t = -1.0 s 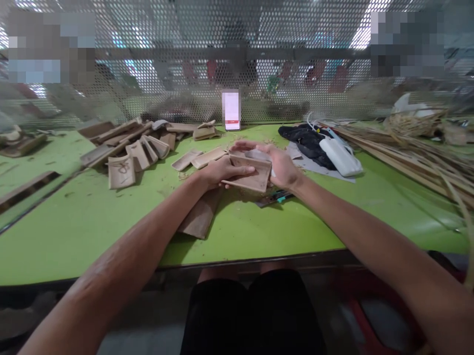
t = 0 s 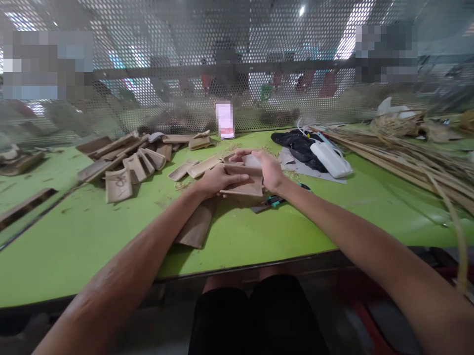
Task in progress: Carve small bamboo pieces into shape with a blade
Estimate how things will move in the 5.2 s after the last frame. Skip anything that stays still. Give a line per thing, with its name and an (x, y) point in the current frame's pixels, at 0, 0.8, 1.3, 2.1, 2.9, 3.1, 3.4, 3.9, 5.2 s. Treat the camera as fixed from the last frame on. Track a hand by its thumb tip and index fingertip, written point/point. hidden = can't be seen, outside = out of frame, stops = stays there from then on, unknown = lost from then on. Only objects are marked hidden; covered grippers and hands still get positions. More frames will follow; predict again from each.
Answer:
curved bamboo piece: (244, 181) (240, 159) (223, 156) (237, 161) (243, 168) (245, 166) (244, 164) (238, 162) (241, 162)
pale folded sandpaper: (252, 161) (263, 170) (257, 167) (244, 162) (244, 165) (250, 157) (250, 158) (257, 154) (251, 156)
left hand: (250, 178)/(247, 178) (229, 155)/(226, 135) (244, 163)/(232, 144) (251, 172)/(240, 158) (250, 181)/(243, 172) (250, 181)/(242, 171) (250, 179)/(242, 171) (247, 175)/(238, 161) (250, 175)/(240, 164)
right hand: (251, 149)/(238, 154) (255, 160)/(254, 153) unknown

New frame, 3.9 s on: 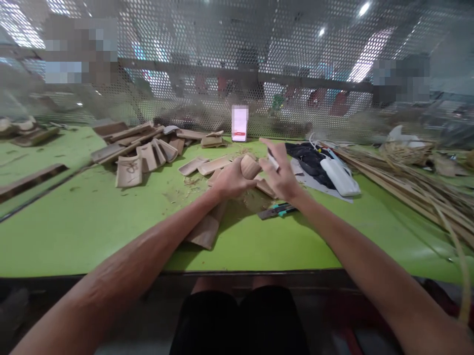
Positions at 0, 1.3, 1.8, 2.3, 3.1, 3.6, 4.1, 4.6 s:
pale folded sandpaper: (273, 162) (265, 163) (263, 163) (255, 176) (261, 174) (268, 170) (268, 164) (280, 160)
left hand: (258, 181)/(250, 166) (260, 181)/(252, 169) (259, 181)/(253, 167) (259, 181)/(254, 168) (264, 182)/(259, 167) (265, 188)/(263, 171) (263, 185)/(264, 172) (260, 185)/(258, 178)
right hand: (261, 159)/(257, 140) (254, 164)/(248, 150) (251, 165)/(245, 151) (248, 169)/(243, 151) (253, 168)/(245, 143) (260, 165)/(249, 144) (257, 165)/(243, 148) (273, 151)/(255, 142)

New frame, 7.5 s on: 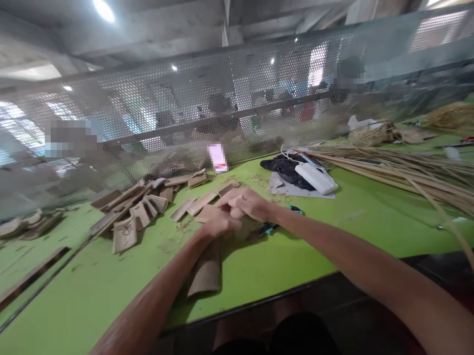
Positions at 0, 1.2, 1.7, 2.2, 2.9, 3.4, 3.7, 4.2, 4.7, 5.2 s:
curved bamboo piece: (236, 213) (226, 206) (229, 211) (231, 210) (233, 211) (234, 207) (230, 205) (232, 198) stops
pale folded sandpaper: (240, 200) (243, 191) (236, 200) (233, 198) (242, 197) (245, 196) (238, 193) (240, 190) (239, 198) (241, 197)
left hand: (242, 221)/(244, 211) (227, 184)/(227, 186) (225, 182)/(236, 184) (223, 183)/(233, 186) (230, 183)/(241, 194) (248, 203)/(243, 196) (244, 207)/(241, 198) (242, 202)/(242, 196) stops
right hand: (231, 197)/(222, 210) (235, 192)/(227, 184) (225, 200)/(220, 178) (222, 201)/(217, 176) (233, 186)/(224, 188) (235, 185)/(226, 189) (225, 188)/(216, 189) (228, 184)/(219, 186) (225, 192)/(214, 190) (228, 187)/(217, 186)

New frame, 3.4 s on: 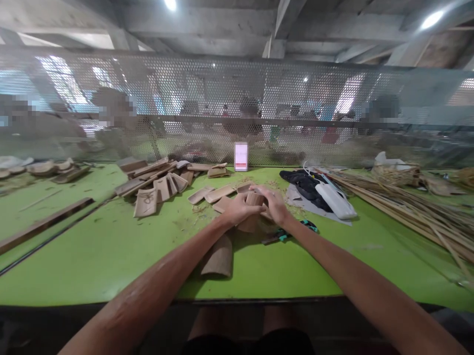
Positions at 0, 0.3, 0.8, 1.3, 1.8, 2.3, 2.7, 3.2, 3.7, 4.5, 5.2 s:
curved bamboo piece: (252, 209) (249, 207) (250, 200) (248, 202) (248, 200) (252, 200) (249, 203) (250, 203) (250, 201) (250, 197) (247, 198)
right hand: (259, 189)/(248, 190) (252, 189)/(241, 188) (255, 187)/(243, 186) (252, 193)/(239, 188) (255, 189)/(242, 186) (257, 187)/(243, 187) (253, 188)/(239, 183) (249, 189)/(242, 192) (253, 188)/(239, 192) (252, 189)/(242, 185) (255, 191)/(242, 184)

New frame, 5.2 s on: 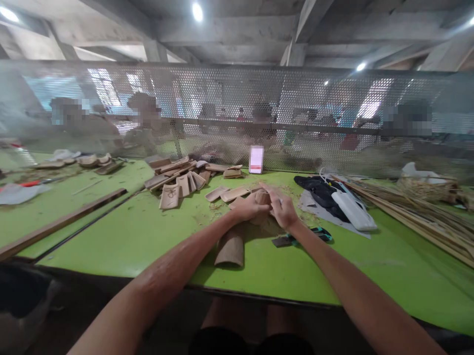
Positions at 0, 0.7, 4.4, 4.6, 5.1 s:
pale folded sandpaper: (279, 202) (275, 205) (269, 207) (277, 199) (275, 205)
right hand: (270, 195)/(258, 187) (266, 196)/(256, 187) (261, 197)/(253, 189) (264, 194)/(255, 188) (265, 195)/(254, 190)

